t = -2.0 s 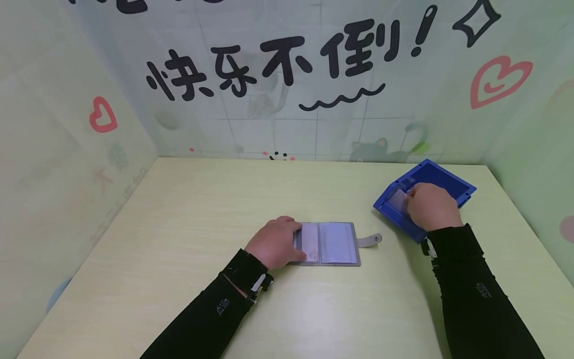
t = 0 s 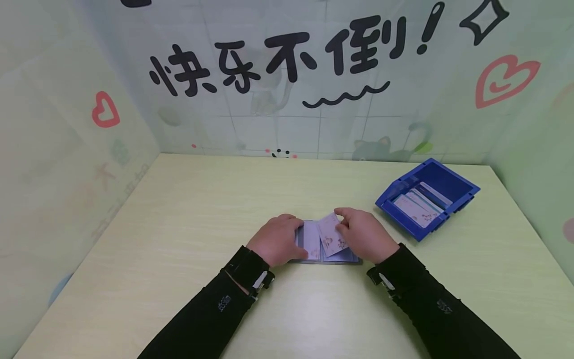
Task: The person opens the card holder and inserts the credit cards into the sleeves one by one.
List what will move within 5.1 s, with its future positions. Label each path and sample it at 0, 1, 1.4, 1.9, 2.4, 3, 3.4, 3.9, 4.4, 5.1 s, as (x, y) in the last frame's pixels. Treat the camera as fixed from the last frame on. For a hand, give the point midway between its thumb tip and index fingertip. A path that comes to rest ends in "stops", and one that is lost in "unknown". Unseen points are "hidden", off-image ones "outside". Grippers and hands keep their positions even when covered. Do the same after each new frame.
pale pink patterned card: (332, 234) (317, 238) (316, 238) (315, 238) (311, 239) stops
right hand: (330, 216) (322, 227) (320, 229) (318, 229) (315, 231) (311, 235) (310, 236) (321, 220) (384, 187) (402, 200)

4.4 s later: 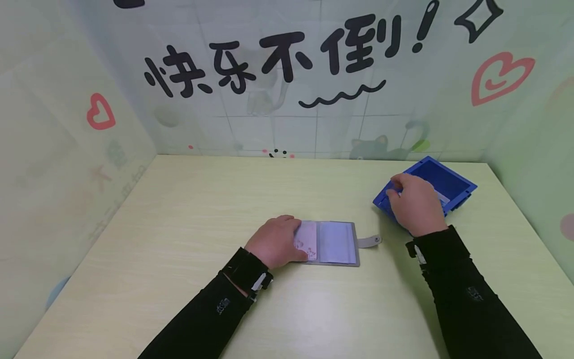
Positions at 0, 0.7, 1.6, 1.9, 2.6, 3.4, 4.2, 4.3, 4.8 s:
pale pink patterned card: (409, 208) (409, 208) (400, 206) (400, 206) (400, 206) (400, 204) (401, 197) (401, 196) (398, 194)
right hand: (382, 185) (400, 199) (404, 208) (405, 209) (402, 203) (400, 199) (403, 188) stops

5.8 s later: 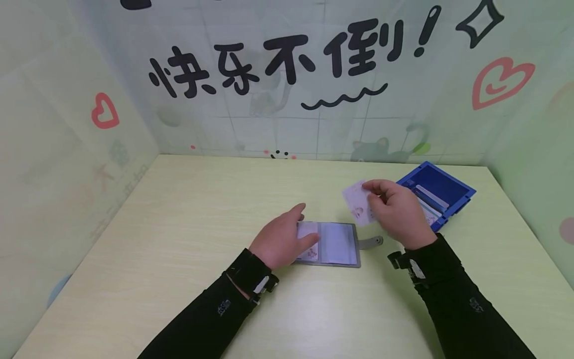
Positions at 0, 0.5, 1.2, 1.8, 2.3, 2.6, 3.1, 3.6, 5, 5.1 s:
pale pink patterned card: (360, 203) (330, 217) (313, 226) (312, 240) (314, 241) (316, 241) (328, 243) (332, 244) (335, 241) (337, 241)
left hand: (307, 218) (310, 215) (302, 212) (304, 224) (306, 226) (308, 226) (316, 231) (317, 235) (305, 225) (298, 223)
right hand: (359, 191) (331, 206) (329, 222) (337, 237) (336, 237) (336, 237) (338, 234) (339, 231) (334, 228) (334, 227)

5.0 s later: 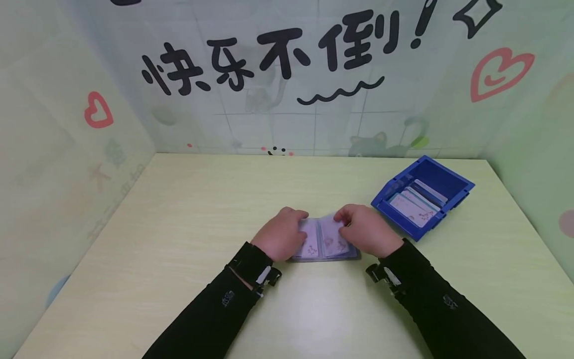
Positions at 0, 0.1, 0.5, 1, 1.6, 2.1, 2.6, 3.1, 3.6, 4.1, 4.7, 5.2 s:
pale pink patterned card: (334, 237) (335, 238) (331, 239) (323, 240) (314, 242) stops
pale pink patterned card: (411, 208) (411, 208) (411, 208) (411, 208) (411, 208) (411, 208) (411, 208) (411, 208) (399, 200) stops
right hand: (331, 224) (332, 224) (322, 220) (310, 226) (310, 239) (314, 233) (372, 194) (396, 193) (403, 203) stops

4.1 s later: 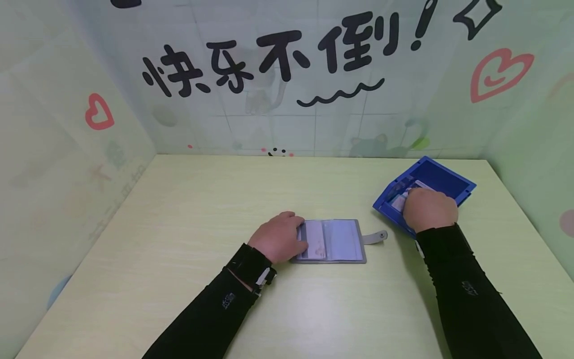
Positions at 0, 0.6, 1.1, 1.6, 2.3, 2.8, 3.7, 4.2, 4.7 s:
pale pink patterned card: (398, 202) (400, 200) (400, 201) (398, 205) (398, 205) (397, 205) (406, 199) (366, 209) (335, 234)
right hand: (403, 207) (404, 207) (405, 209) (405, 211) (404, 213) (404, 215) (407, 189) (367, 201) (335, 219)

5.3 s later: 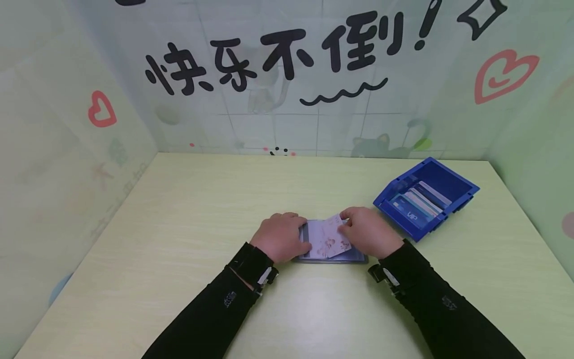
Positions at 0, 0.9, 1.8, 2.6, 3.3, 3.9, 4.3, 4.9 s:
gray card holder with clear sleeves: (329, 257) (329, 256) (327, 252) (326, 250) (320, 242) stops
pale pink patterned card: (334, 236) (322, 237) (314, 239) (312, 241) (307, 239) (303, 232) (305, 232) hidden
left hand: (304, 231) (307, 233) (304, 231) (302, 220) (300, 216) (296, 208) (300, 208) (307, 211)
right hand: (333, 221) (326, 226) (319, 230) (317, 231) (325, 222) (332, 229) stops

